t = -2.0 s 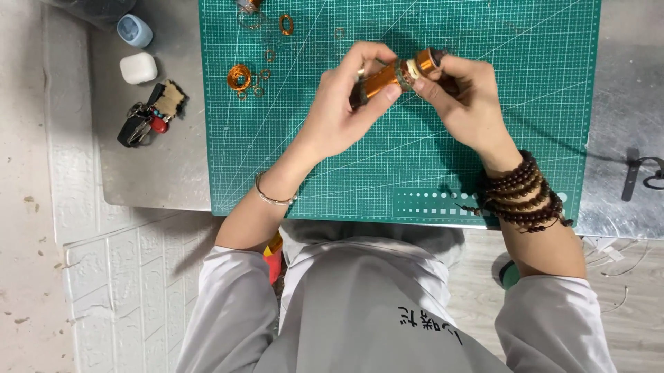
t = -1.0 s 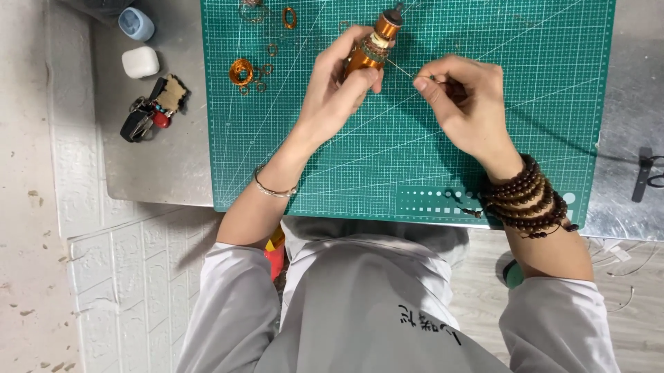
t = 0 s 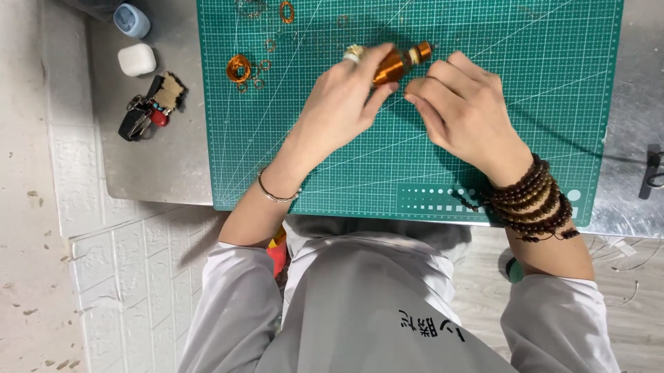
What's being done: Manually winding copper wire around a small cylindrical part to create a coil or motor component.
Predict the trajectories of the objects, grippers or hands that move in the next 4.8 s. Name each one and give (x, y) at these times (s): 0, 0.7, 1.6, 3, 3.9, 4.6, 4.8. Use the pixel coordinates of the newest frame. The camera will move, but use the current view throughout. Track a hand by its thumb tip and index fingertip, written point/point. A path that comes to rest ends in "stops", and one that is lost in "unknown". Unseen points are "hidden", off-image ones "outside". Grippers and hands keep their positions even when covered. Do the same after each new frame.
copper-wound cylindrical mandrel with ring: (397, 64) (414, 106) (422, 116) (405, 80) (409, 80) (415, 73) (407, 74)
left hand: (389, 87)/(388, 47) (408, 117)/(405, 94) (409, 125)/(415, 100) (406, 99)/(404, 60) (398, 90)/(398, 66) (397, 81)/(412, 72) (398, 87)/(396, 68)
right hand: (408, 89)/(416, 97) (421, 84)/(422, 86) (426, 85)/(426, 87) (426, 70)/(423, 79) (424, 70)/(422, 76) (425, 70)/(427, 78) (425, 72)/(435, 80)

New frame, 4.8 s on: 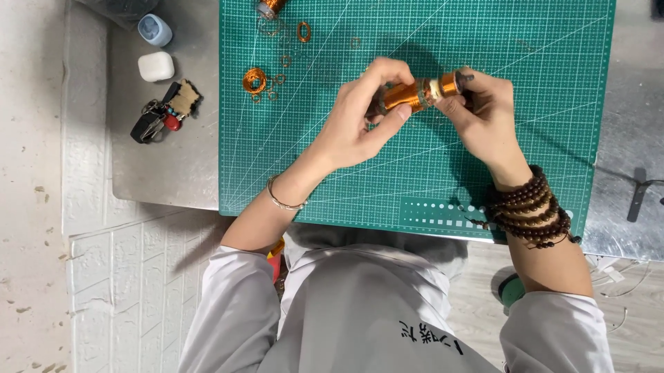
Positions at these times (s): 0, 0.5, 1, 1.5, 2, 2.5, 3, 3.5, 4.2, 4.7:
copper-wound cylindrical mandrel with ring: (417, 94) (395, 77) (392, 73) (381, 54) (371, 57) (371, 56) (372, 56) (372, 43) (411, 86) (416, 88)
left hand: (410, 105)/(410, 88) (396, 91)/(406, 55) (395, 90)/(404, 53) (379, 63)/(388, 24) (378, 69)/(385, 40) (367, 59)/(382, 30) (358, 54)/(379, 28) (377, 60)/(375, 27) (411, 101)/(418, 66) (415, 103)/(422, 70)
right hand: (431, 94)/(441, 102) (425, 96)/(426, 99) (425, 97)/(425, 99) (429, 95)/(429, 98) (418, 108)/(417, 109) (420, 108)/(419, 109) (418, 103)/(417, 105) (430, 88)/(429, 94) (425, 95)/(417, 80) (424, 95)/(425, 101)

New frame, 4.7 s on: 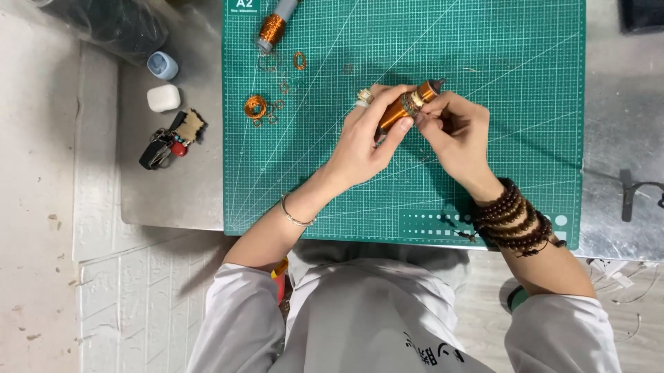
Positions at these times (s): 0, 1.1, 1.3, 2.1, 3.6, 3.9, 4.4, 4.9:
copper-wound cylindrical mandrel with ring: (407, 107) (398, 83) (395, 90) (393, 96) (384, 93) (384, 95) (383, 98) (379, 94)
left hand: (407, 120)/(411, 90) (401, 93)/(403, 74) (398, 100)/(399, 80) (388, 106)/(400, 86) (380, 96)/(391, 83) (372, 95)/(386, 85) (367, 92)/(389, 86) (389, 103)/(388, 82)
right hand: (414, 113)/(416, 118) (410, 99)/(407, 105) (409, 106)/(407, 112) (405, 109)/(402, 111) stops

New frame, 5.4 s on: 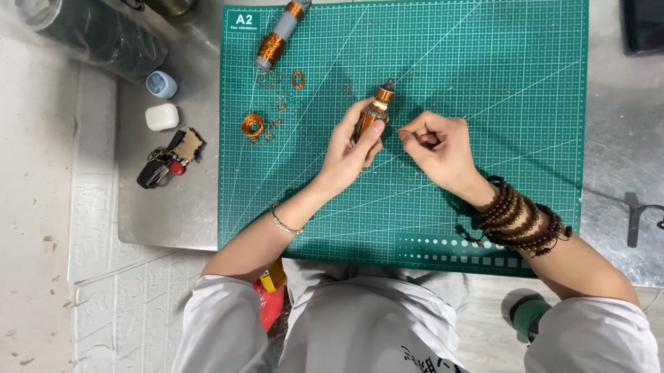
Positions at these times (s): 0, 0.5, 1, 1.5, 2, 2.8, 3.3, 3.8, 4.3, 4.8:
copper-wound cylindrical mandrel with ring: (373, 116) (368, 121) (368, 119) (370, 120) (365, 117) (377, 116) (380, 118) (387, 125) (393, 128) (402, 145)
left hand: (382, 123)/(387, 103) (372, 129)/(380, 107) (372, 129)/(382, 110) (360, 123)/(381, 106) (380, 128)/(384, 107) (377, 120)/(389, 102) (387, 128)/(388, 103) (391, 137)/(394, 114) (393, 138)/(396, 109) (403, 161)/(409, 129)
right hand: (403, 133)/(400, 135) (401, 134)/(403, 140) (399, 136)/(401, 144) (402, 138)/(399, 138) (400, 139)/(397, 139) (402, 136)/(399, 135) (398, 139)/(396, 140) (402, 135)/(400, 141) (404, 123)/(408, 135) (423, 123)/(407, 121)

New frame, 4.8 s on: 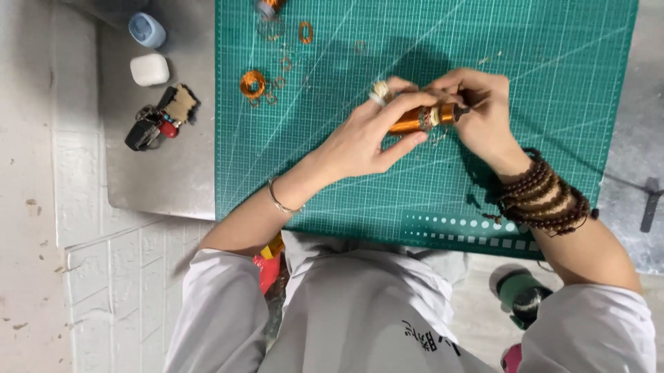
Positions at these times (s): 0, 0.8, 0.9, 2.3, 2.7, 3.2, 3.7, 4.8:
copper-wound cylindrical mandrel with ring: (421, 118) (409, 107) (408, 107) (402, 108) (399, 102) (404, 106) (401, 107) (400, 94)
left hand: (422, 137)/(434, 100) (408, 116)/(424, 89) (409, 116)/(423, 90) (398, 123)/(416, 99) (397, 112)/(415, 88) (394, 108)/(418, 90) (394, 112)/(415, 97) (388, 102)/(409, 78)
right hand: (445, 94)/(429, 91) (423, 99)/(426, 111) (422, 100)/(427, 112) (416, 105)/(436, 123) (414, 104)/(414, 109) (413, 105)/(417, 111) (414, 103)/(441, 123) (415, 109)/(406, 109)

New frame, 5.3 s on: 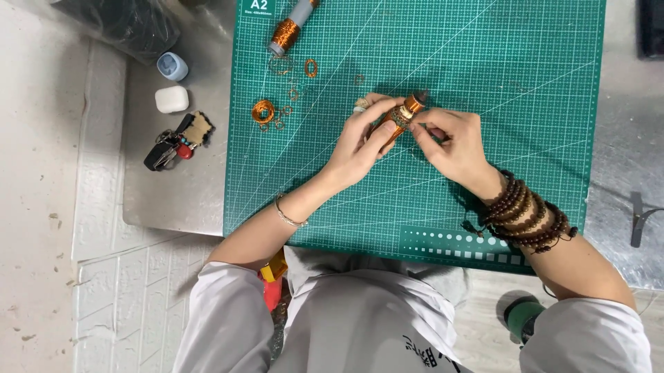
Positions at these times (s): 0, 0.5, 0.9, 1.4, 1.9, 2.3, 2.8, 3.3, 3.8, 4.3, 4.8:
copper-wound cylindrical mandrel with ring: (398, 119) (401, 117) (404, 122) (388, 110) (385, 104) (387, 103) (379, 99) (379, 104) (393, 117) (392, 136) (387, 118)
left hand: (390, 124)/(406, 105) (394, 118)/(408, 92) (397, 127)/(410, 97) (383, 111)/(397, 87) (385, 111)/(396, 82) (393, 114)/(386, 84) (378, 108)/(388, 89) (373, 112)/(388, 91) (392, 132)/(398, 96) (392, 145)/(396, 113) (385, 131)/(393, 99)
right hand: (414, 123)/(407, 124) (418, 121)/(410, 122) (417, 122)/(419, 135) (412, 133)/(403, 132) (407, 130)/(405, 127) (407, 131)/(407, 133) (407, 130)/(407, 135) (412, 127)/(405, 131) (406, 133)/(408, 136) (404, 131)/(403, 136) (402, 140)/(409, 143)

